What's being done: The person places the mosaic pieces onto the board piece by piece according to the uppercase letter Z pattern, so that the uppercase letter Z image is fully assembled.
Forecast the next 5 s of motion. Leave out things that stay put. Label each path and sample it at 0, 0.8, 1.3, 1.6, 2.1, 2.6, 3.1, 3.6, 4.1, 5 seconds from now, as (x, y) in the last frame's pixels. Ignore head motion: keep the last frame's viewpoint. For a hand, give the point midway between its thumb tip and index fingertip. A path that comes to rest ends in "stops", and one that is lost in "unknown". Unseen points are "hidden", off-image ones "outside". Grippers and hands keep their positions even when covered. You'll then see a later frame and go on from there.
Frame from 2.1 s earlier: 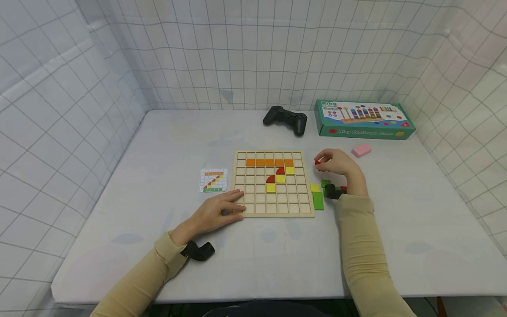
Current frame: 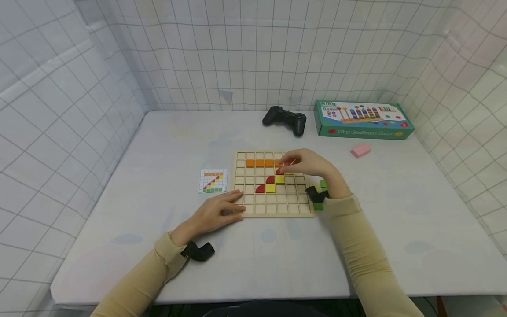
green square tile: (324, 183) (324, 183) (324, 183) (325, 184) (325, 183) (325, 183) (326, 182) (307, 175) (276, 183) (261, 196)
right hand: (272, 167) (315, 173) (313, 181) (312, 183) (313, 181) (313, 181) (314, 183) (297, 173) (267, 180) (252, 191)

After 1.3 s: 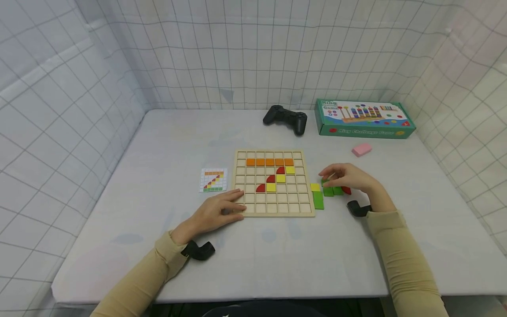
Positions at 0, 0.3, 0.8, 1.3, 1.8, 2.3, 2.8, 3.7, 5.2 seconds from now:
green square tile: (326, 183) (326, 183) (326, 182) (326, 182) (326, 182) (308, 174) (276, 183) (261, 196) (249, 208)
right hand: (314, 180) (313, 183) (313, 180) (314, 180) (314, 182) (298, 173) (268, 179) (252, 191) (242, 202)

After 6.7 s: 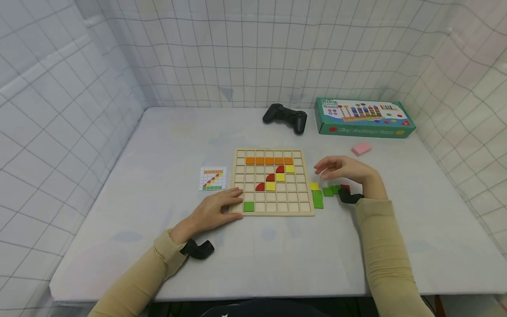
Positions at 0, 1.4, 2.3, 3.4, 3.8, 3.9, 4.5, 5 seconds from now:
yellow square tile: (314, 186) (314, 186) (315, 185) (310, 176) (293, 178) (289, 178) (269, 185) (264, 193)
right hand: (311, 173) (307, 185) (306, 186) (301, 175) (286, 176) (282, 176) (264, 184) (258, 191)

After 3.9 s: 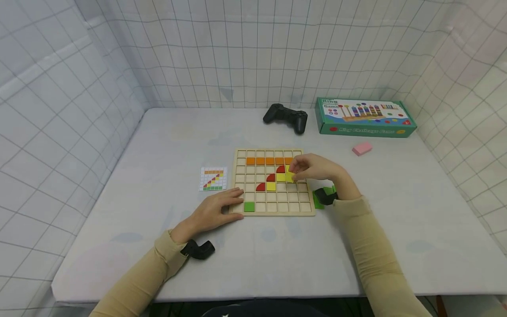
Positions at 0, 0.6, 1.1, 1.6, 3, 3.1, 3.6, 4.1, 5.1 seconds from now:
yellow square tile: (290, 178) (270, 185) (265, 193) (263, 196) stops
right hand: (283, 176) (264, 184) (259, 191) (257, 193) (286, 170) (294, 167) (320, 168) (332, 179) (336, 184)

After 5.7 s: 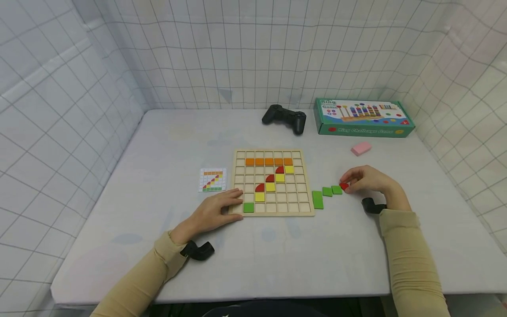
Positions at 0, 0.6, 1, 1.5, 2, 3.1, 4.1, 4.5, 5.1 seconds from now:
red quarter-circle tile: (344, 186) (343, 185) (343, 184) (345, 185) (330, 177) (255, 188) (249, 198) stops
right hand: (335, 186) (334, 185) (333, 185) (333, 184) (322, 176) (250, 185) (242, 192) (251, 179) (285, 170)

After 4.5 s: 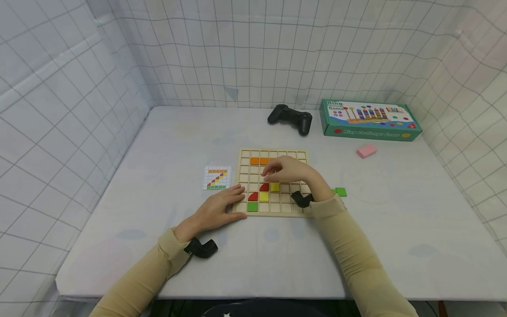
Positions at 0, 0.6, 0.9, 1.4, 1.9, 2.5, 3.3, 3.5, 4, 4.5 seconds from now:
green square tile: (341, 192) (341, 192) (341, 192) (341, 192) (341, 192) (340, 191) (341, 181) (332, 177) (296, 180) (270, 198)
right hand: (256, 178) (290, 171) (303, 174) (314, 180) (324, 184) (331, 189) (331, 183) (324, 178) (289, 181) (262, 195)

